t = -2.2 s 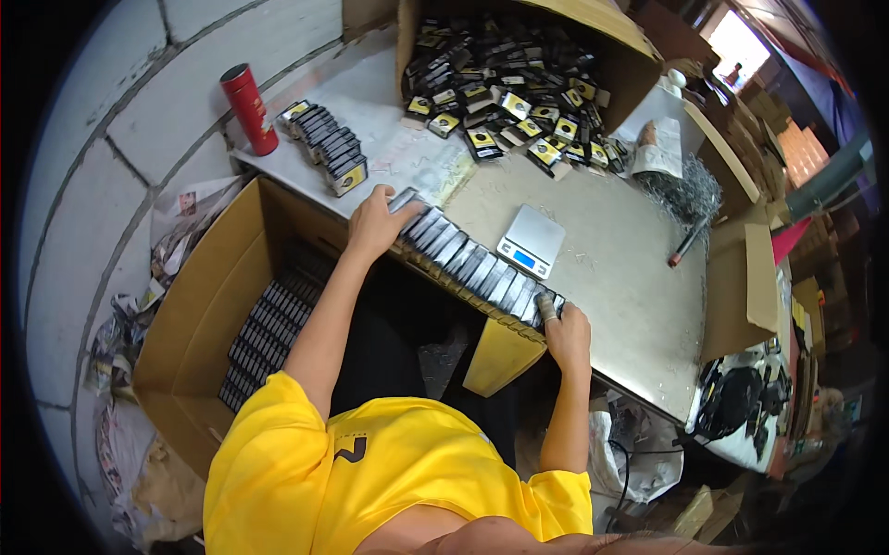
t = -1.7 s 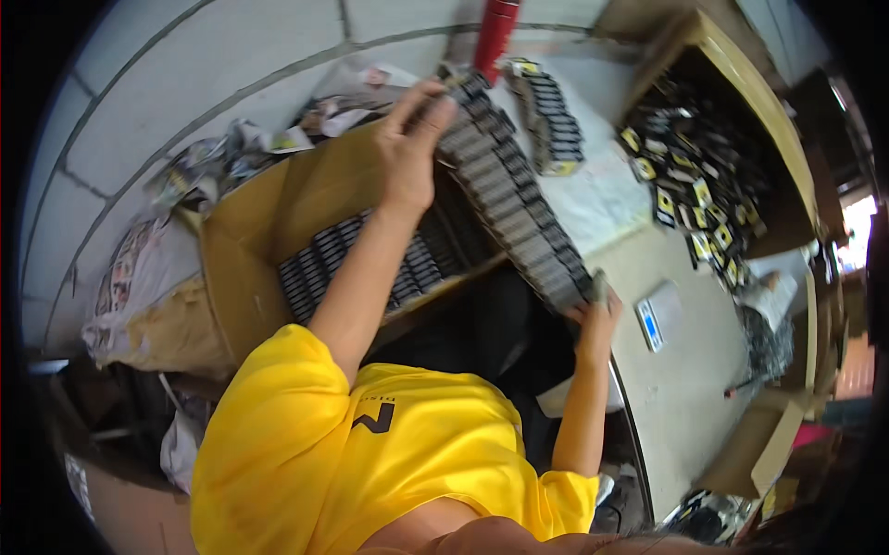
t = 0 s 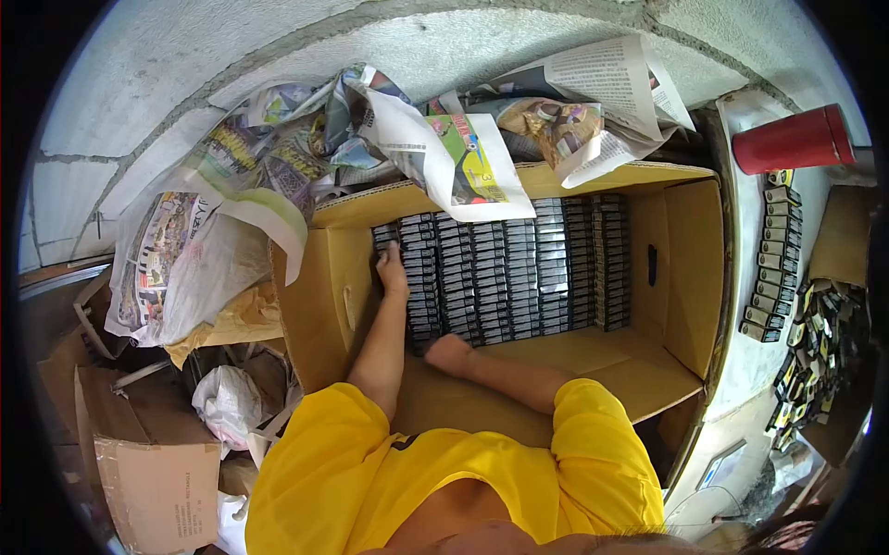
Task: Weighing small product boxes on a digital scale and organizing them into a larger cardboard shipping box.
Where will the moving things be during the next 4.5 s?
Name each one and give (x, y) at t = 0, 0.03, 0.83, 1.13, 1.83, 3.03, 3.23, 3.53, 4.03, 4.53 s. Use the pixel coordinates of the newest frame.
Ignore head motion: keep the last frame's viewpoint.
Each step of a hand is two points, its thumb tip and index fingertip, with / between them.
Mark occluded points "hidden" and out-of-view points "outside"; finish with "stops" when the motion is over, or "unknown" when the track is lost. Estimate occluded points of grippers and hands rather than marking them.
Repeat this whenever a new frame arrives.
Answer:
small black and yellow box: hidden hidden hidden hidden (416, 242) (616, 393) (625, 392) (628, 414) (634, 414) (664, 489)
left hand: (404, 241)/(401, 239) (402, 244)/(400, 241) (398, 242)/(394, 246) (392, 243)/(394, 247) (395, 234)/(390, 242) (607, 409)/(613, 367) (608, 407)/(632, 383) (602, 412)/(632, 401) (601, 406)/(640, 403) (648, 469)/(674, 478)
right hand: (441, 356)/(445, 355) (436, 359)/(439, 358) (459, 295)/(457, 293) (485, 281)/(482, 278) (477, 273)/(477, 268) (650, 408)/(661, 387) (635, 458)/(654, 447) (618, 447)/(635, 425) (604, 457)/(621, 416) (643, 512)/(646, 493)

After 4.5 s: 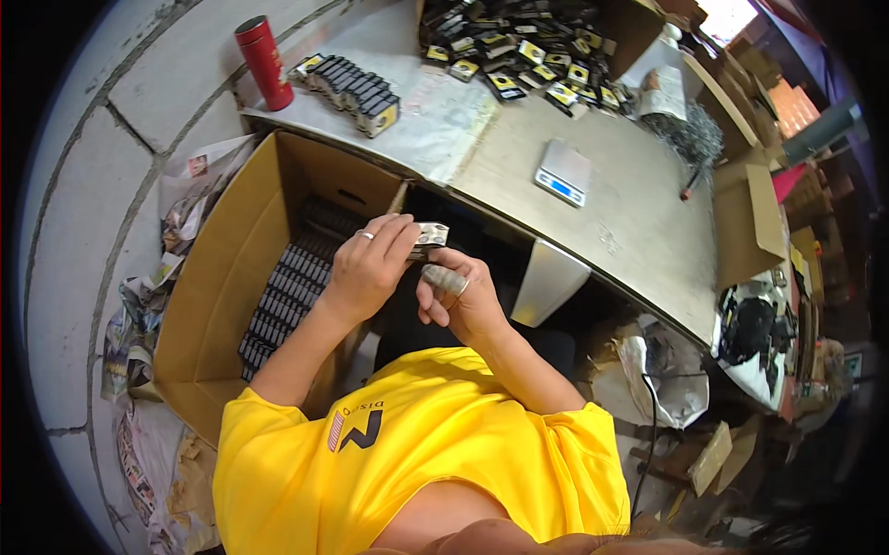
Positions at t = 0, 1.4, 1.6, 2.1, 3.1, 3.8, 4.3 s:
small black and yellow box: (426, 239) (525, 322) (523, 319) (530, 320) (528, 324) (633, 259) (578, 289)
left hand: (400, 253)/(412, 226) (512, 323)/(508, 310) (518, 324)/(511, 310) (521, 336)/(512, 314) (511, 314)/(507, 316) (483, 293)/(490, 297) (508, 303)/(514, 308)
right hand: (432, 267)/(418, 259) (549, 319)/(549, 304) (533, 322)/(531, 309) (536, 309)/(533, 303) (530, 340)/(552, 301) (635, 272)/(649, 260) (574, 307)/(601, 285)

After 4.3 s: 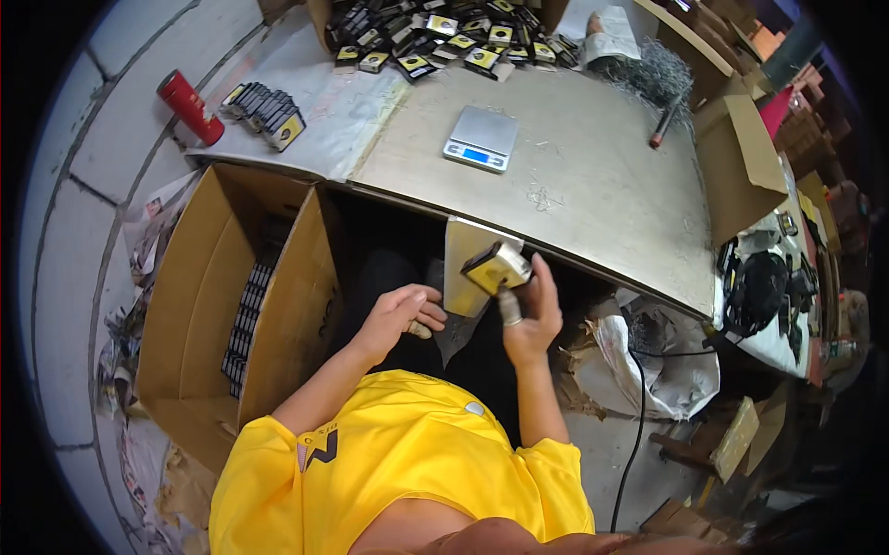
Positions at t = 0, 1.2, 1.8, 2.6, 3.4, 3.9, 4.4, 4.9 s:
small black and yellow box: (496, 268) (309, 142) (301, 119) stops
black-handled hook tool: (667, 121) (667, 121) (677, 119) (642, 108) (684, 203) (699, 262) (690, 251) (687, 242)
folded newspaper sheet: (611, 35) (611, 35) (611, 35) (611, 35) (538, 65) (575, 93) (622, 131) (612, 167)
tangled clump of metal pins: (650, 74) (650, 74) (650, 74) (650, 74) (623, 123) (618, 166) (632, 175) (649, 163)
left hand: (422, 294)/(439, 299) (313, 152)/(308, 131) (297, 168)/(290, 137) (547, 89)/(556, 51) (485, 46)/(502, 32) (534, 93)/(553, 63) (595, 157)/(617, 115) (549, 188)/(589, 179)
right hand: (501, 290)/(532, 258) (479, 331)/(473, 309) (660, 133)/(677, 130) (628, 115)/(654, 118) (669, 237)/(677, 205) (689, 302)/(702, 270) (674, 281)/(691, 256) (676, 233)/(672, 231)

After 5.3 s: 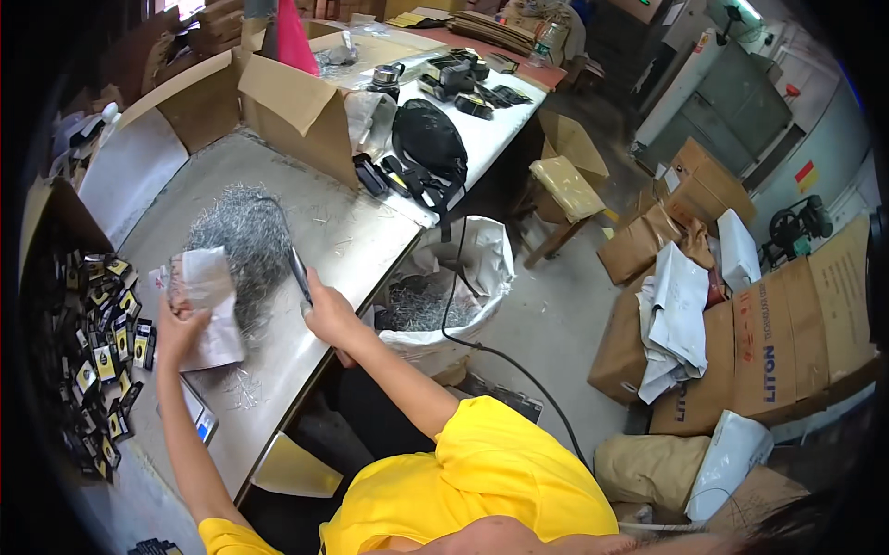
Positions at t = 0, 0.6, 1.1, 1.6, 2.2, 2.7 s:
black-handled hook tool: (304, 282) (300, 302) (255, 186) (235, 161) (248, 169) (223, 82)
folded newspaper sheet: (201, 305) (170, 322) (97, 169) (99, 186) (108, 209) (101, 140)
tangled clump of metal pins: (239, 257) (227, 269) (175, 115) (167, 108) (181, 141) (176, 59)
left hand: (201, 317)/(176, 294) (166, 321)/(157, 307) (89, 161)/(69, 133) (95, 185)/(72, 166) (108, 204)/(84, 184) unknown
right hand: (308, 307)/(310, 270) (297, 322)/(288, 276) (240, 178)/(234, 167) (221, 160)/(216, 139) (236, 173)/(231, 156) (207, 85)/(209, 76)

